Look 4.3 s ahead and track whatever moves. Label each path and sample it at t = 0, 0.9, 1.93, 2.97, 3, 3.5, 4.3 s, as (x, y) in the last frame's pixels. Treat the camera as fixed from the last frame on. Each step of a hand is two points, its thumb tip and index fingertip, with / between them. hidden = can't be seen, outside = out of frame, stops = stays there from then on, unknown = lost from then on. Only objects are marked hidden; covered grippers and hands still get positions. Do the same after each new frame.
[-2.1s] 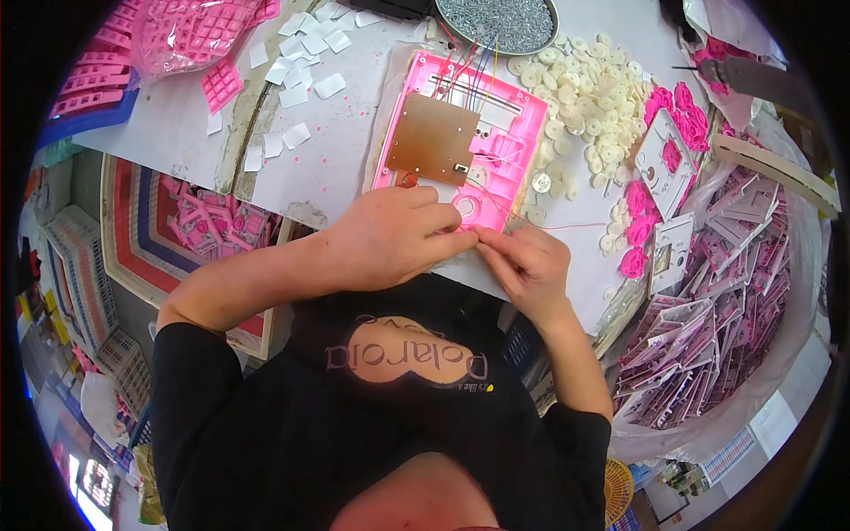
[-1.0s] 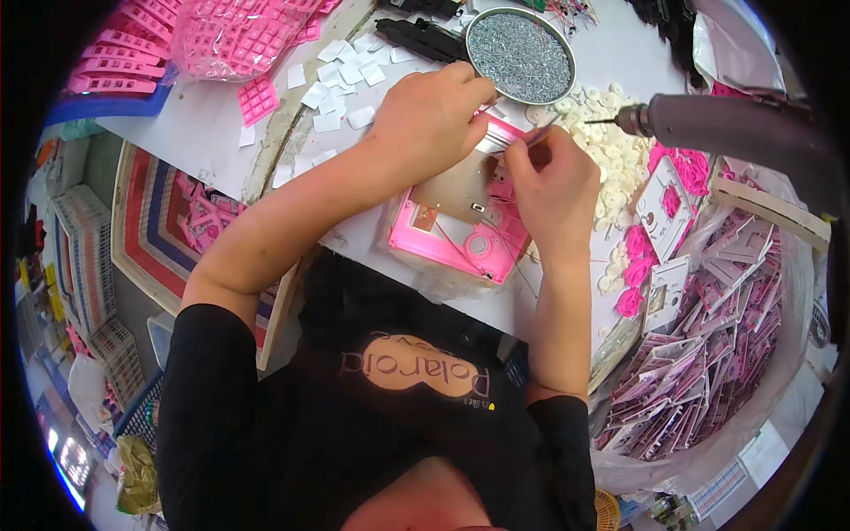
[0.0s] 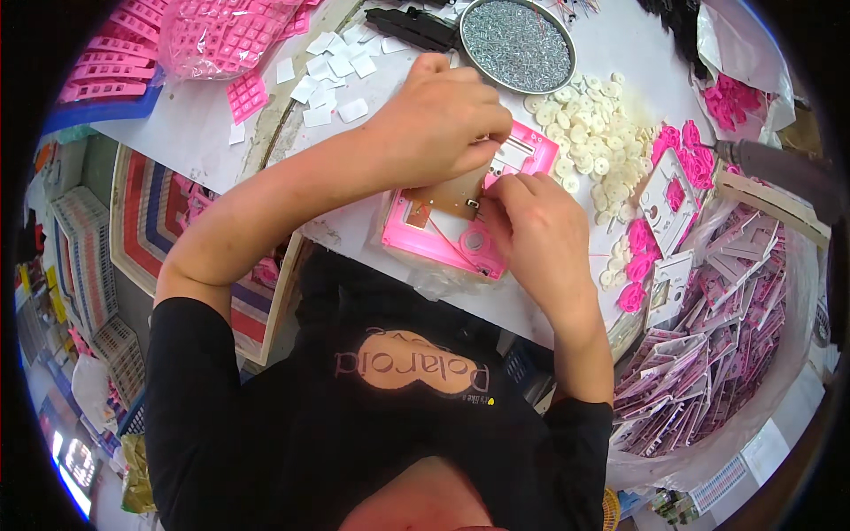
pink toy panel with circuit board and wires: (467, 196) (468, 197) (463, 196) (466, 186) (466, 187) (477, 178) (471, 181)
left hand: (490, 145)/(487, 138) (485, 160)/(489, 150) (492, 146)/(490, 140) (468, 131)/(470, 123) (469, 132)/(471, 124) (457, 143)/(458, 136) (427, 136)/(433, 124)
right hand: (492, 204)/(501, 203) (506, 197)/(509, 184) (513, 197)/(508, 167) (498, 136)/(497, 128) (499, 141)/(497, 132) (594, 23)/(604, 3) (597, 59)/outside

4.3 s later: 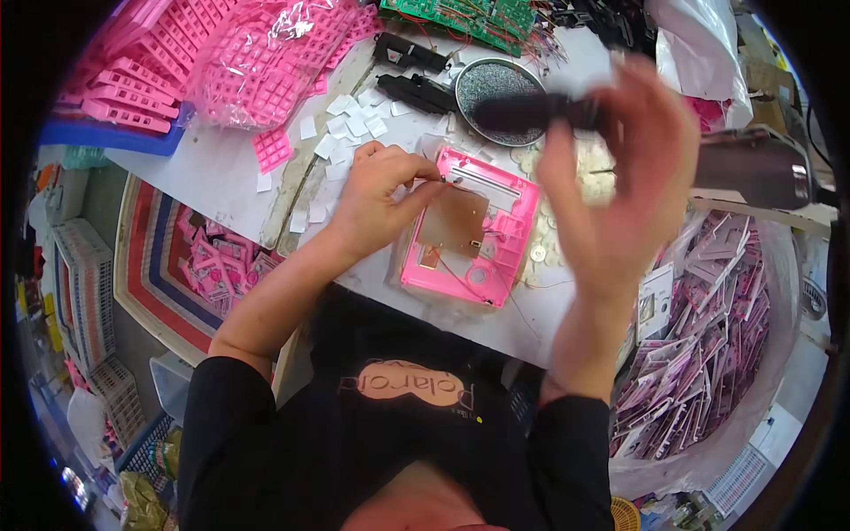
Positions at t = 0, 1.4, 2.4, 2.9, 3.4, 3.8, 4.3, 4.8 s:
black plastic feeder mechanism: (545, 113) (473, 230) (470, 236) (472, 230) (481, 228) (481, 228) (494, 228) (484, 232)
gray electric screwdriver: (737, 167) (737, 167) (737, 167) (737, 167) (723, 208) (669, 215) (652, 267) (641, 258)
left hand: (429, 191)/(433, 180) (458, 212)/(459, 204) (458, 210)/(453, 201) (485, 153)/(475, 149) (491, 110)/(481, 106) (493, 183)/(497, 178) (473, 235)/(486, 224) (455, 249)/(468, 209)
right hand: (559, 122)/(603, 58) (493, 250)/(498, 210) (490, 257)/(476, 216) (504, 249)/(498, 202) (742, 227)/(725, 149) (660, 207)/(656, 148) (612, 285)/(621, 229) (596, 270)/(603, 212)

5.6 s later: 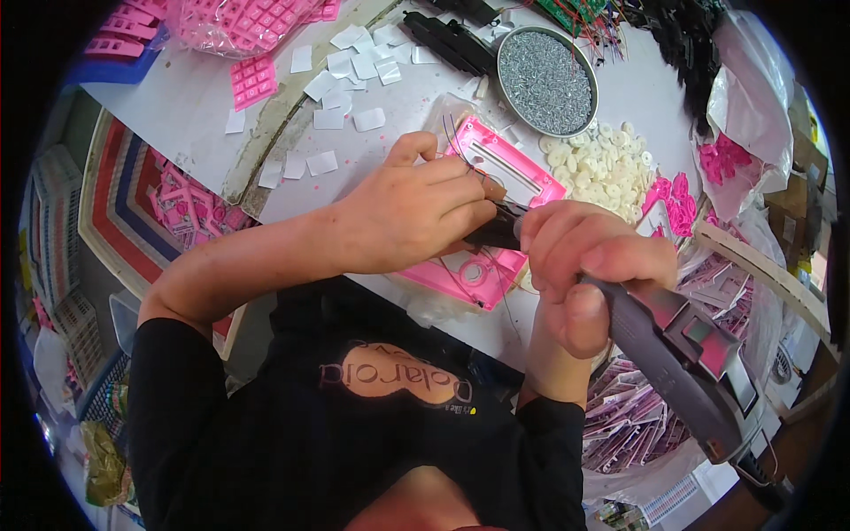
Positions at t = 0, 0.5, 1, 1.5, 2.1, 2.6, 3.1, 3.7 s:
black plastic feeder mechanism: (494, 227) (493, 225) (489, 228) (495, 235) (510, 170) stops
gray electric screwdriver: (647, 339) (647, 335) (638, 335) (764, 257) (764, 257) (764, 257) (724, 298) (724, 272)
left hand: (460, 243)/(487, 212) (458, 244)/(485, 203) (460, 245)/(482, 212) (459, 241)/(498, 194) (463, 237)/(498, 164) (461, 234)/(498, 172) (528, 75)/(518, 70) (538, 132)/(536, 117)
right hand: (571, 306)/(606, 256) (569, 295)/(599, 242) (521, 271)/(557, 250) (505, 265)/(533, 207) (552, 168)/(568, 171) (526, 198)/(535, 169) (766, 363)/(798, 185) (707, 247)/(736, 197)

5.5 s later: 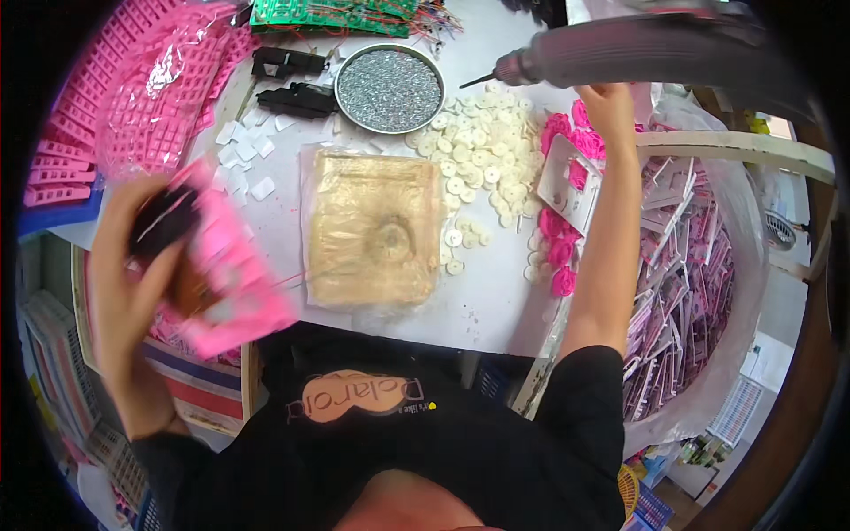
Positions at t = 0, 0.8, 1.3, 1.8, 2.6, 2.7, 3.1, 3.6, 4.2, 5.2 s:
small pink knob: hidden (521, 184) (394, 242) (394, 227) (396, 241) stops
pink plastic toy panel frame: hidden hidden hidden hidden hidden hidden (389, 269) (328, 184) (343, 198) (332, 214)
printed cartoon faceplate with white back: (570, 182) (570, 182) (570, 182) (570, 182) (570, 182) (570, 182) (570, 182) (645, 188) (340, 218) (326, 235)
left hand: (185, 247)/(181, 182) (269, 315)/(270, 282) (373, 289)/(390, 248) (369, 302)/(389, 251) unknown
right hand: (568, 69)/(564, 62) (542, 210)/(542, 204) (403, 271)/(406, 263) (409, 256)/(412, 243) (388, 262)/(393, 220) (374, 304)/(376, 215) (418, 325)/(394, 269) (637, 203)/(636, 197) (391, 246)/(390, 195) (383, 310)/(376, 210)

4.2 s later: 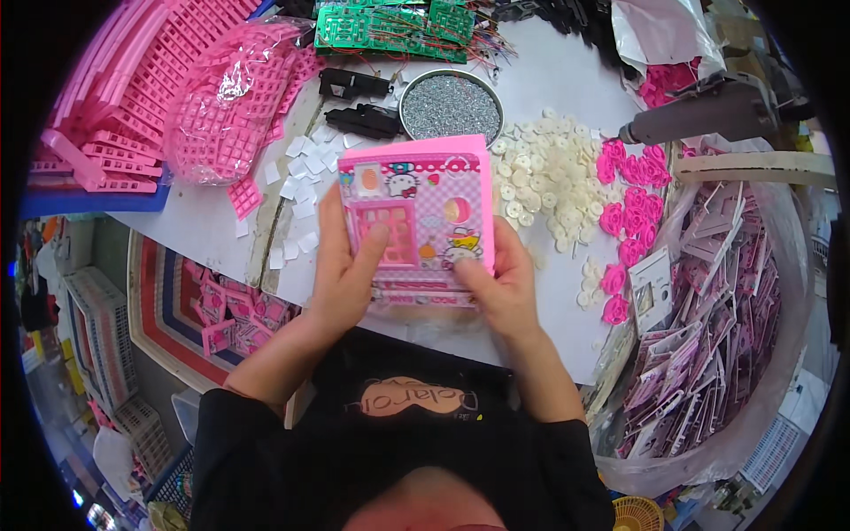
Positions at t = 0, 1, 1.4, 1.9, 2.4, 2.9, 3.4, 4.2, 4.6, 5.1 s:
gray electric screwdriver: (704, 113) (704, 113) (704, 113) (704, 113) (704, 113) (704, 113) (704, 113) (704, 113) (704, 113) (623, 75)
pink plastic toy panel frame: (417, 215) (406, 228) (413, 209) (448, 244) (434, 245) stops
printed cartoon faceplate with white back: (413, 232) (399, 246) (404, 227) hidden hidden hidden hidden hidden hidden hidden
small white plastic disc: hidden hidden hidden hidden hidden (512, 261) (479, 282) (455, 261) stops
left hand: (377, 232)/(355, 179) (334, 189)/(341, 173) (330, 170)/(349, 174) (385, 212)/(387, 189) (390, 265)/(421, 242) (411, 288)/(434, 262) (463, 294)/(465, 284) (408, 249)/(412, 239) (450, 119)/(447, 115) (466, 129)/(459, 127)
right hand: (456, 263)/(460, 217) (443, 320)/(446, 230) (448, 292)/(456, 236) (491, 232)/(485, 196) (479, 266)/(483, 220) (520, 273)/(518, 257) (484, 291)/(483, 268) (464, 257)/(471, 247) (465, 256)/(473, 247) (644, 79)/(616, 25)

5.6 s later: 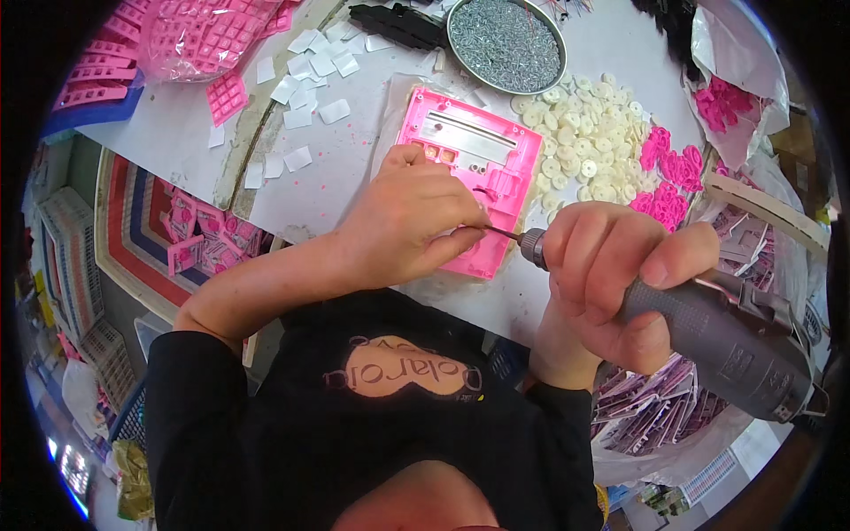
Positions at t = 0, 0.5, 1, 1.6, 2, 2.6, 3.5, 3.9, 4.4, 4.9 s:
gray electric screwdriver: (684, 316) (650, 283) (628, 233) (724, 257) (768, 187) stops
pink keypad button sheet: hidden hidden hidden hidden (411, 149) (427, 176) hidden hidden (428, 176) hidden
brown and green circuit board with wires: hidden hidden hidden hidden hidden hidden outside outside (447, 31) (393, 179)
left hand: (469, 236)/(482, 226) (460, 239)/(467, 217) (457, 235)/(461, 225) outside (355, 130)/(383, 131) (343, 173)/(359, 153) outside outside (427, 70)/(402, 67) (373, 190)/(401, 156)
right hand: (633, 356)/(665, 271) (562, 272)/(591, 225) (547, 254)/(559, 200) (687, 234)/(702, 173) (505, 223)/(533, 193) (437, 171)/(437, 143) (403, 273)/(417, 170) (406, 271)/(417, 170) (501, 213)/(482, 131) (487, 171)/(466, 135)

